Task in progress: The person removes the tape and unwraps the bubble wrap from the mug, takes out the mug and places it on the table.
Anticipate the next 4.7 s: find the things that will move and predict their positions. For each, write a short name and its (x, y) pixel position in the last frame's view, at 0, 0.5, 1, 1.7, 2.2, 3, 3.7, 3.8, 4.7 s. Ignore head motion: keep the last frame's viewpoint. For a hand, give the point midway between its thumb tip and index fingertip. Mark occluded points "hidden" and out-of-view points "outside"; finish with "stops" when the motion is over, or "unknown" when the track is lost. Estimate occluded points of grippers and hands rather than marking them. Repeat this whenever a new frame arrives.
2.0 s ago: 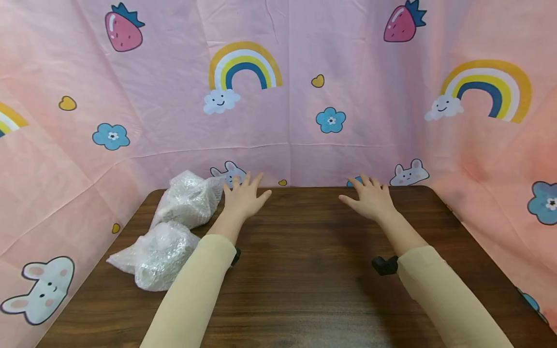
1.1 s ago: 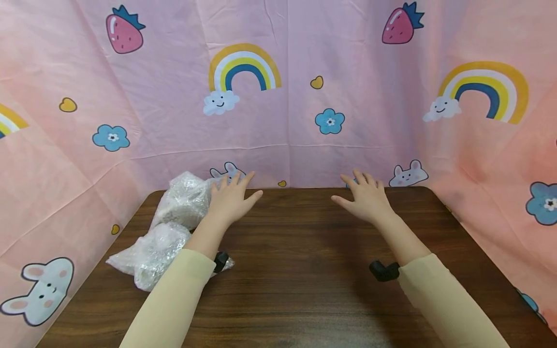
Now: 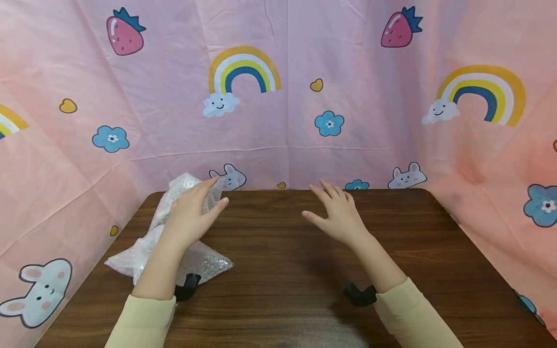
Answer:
bubble wrap sheet: (186, 261) (186, 261) (186, 261) (186, 261) (186, 261) (186, 261) (174, 257) stops
left hand: (215, 187) (184, 196) (165, 204) (136, 214) (119, 224) (124, 236) (133, 252) (133, 254) (142, 259)

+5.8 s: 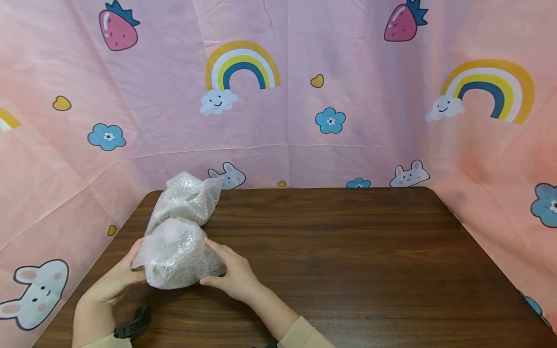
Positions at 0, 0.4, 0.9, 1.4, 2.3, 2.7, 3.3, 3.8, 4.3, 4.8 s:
bubble wrap sheet: (176, 254) (187, 250) (202, 241) (219, 235) (248, 231) (262, 230) (282, 227) (297, 227) (307, 227) (310, 229)
white mug: (176, 259) (187, 255) (203, 246) (221, 240) (250, 236) (264, 234) (284, 231) (299, 232) (308, 232) (311, 234)
left hand: (151, 253) (160, 247) (175, 241) (193, 236) (221, 234) (236, 232) (255, 229) (270, 229) (280, 229) (285, 229)
right hand: (194, 260) (203, 254) (218, 246) (234, 240) (261, 238) (275, 235) (294, 233) (309, 234) (318, 233) (321, 234)

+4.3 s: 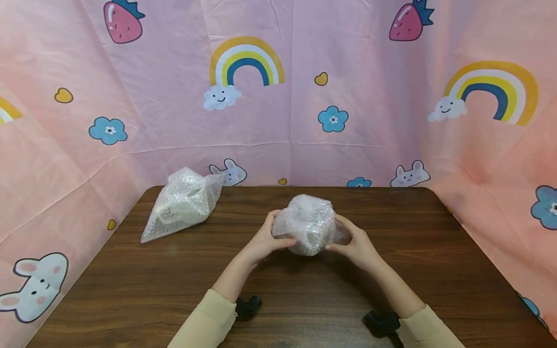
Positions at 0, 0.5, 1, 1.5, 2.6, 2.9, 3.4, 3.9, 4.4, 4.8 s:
left hand: (282, 226) (287, 226) (286, 228) (286, 228) (286, 218) (290, 214) stops
right hand: (319, 231) (322, 232) (321, 233) (322, 233) (331, 216) (321, 213) (305, 220) stops

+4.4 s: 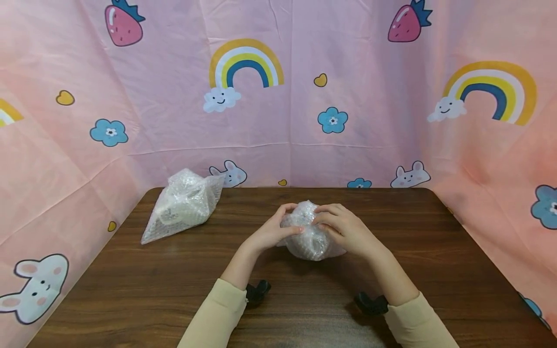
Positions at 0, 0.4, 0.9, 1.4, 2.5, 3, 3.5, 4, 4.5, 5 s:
right hand: (307, 226) (304, 223) (306, 228) (309, 225) (322, 210) (318, 219) (320, 218) (322, 220) (323, 231) (324, 244)

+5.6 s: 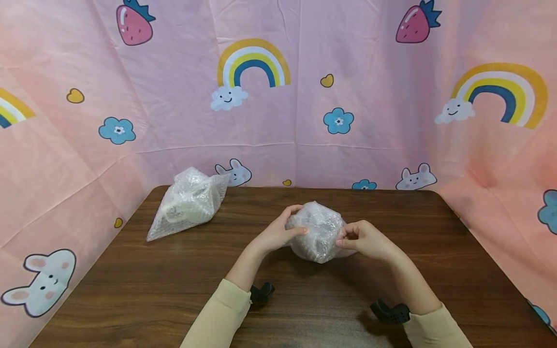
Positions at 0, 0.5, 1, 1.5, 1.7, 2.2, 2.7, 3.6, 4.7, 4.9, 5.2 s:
bubble wrap sheet: (317, 233) (317, 233) (318, 233) (319, 232) (319, 232) (318, 231) (315, 230) (309, 226) stops
left hand: (297, 217) (296, 216) (297, 216) (296, 217) (296, 217) (295, 220) (288, 209) (263, 206) (261, 211) unknown
right hand: (329, 245) (330, 245) (330, 234) (331, 222) (327, 224) (326, 227) (323, 229) (323, 230) (329, 223) stops

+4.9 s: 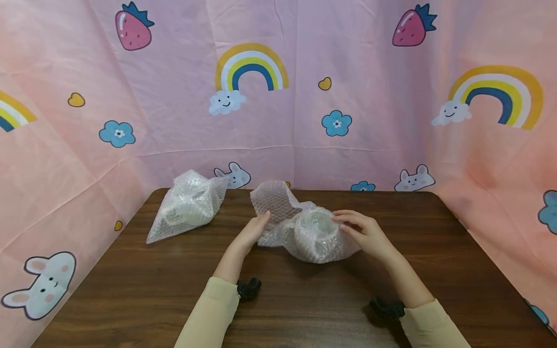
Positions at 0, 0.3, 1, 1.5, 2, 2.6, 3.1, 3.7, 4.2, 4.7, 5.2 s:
right hand: (327, 223) (328, 222) (339, 202) (342, 203) (339, 212) (338, 220) (337, 226) (336, 224) (337, 223) (337, 222) (340, 212)

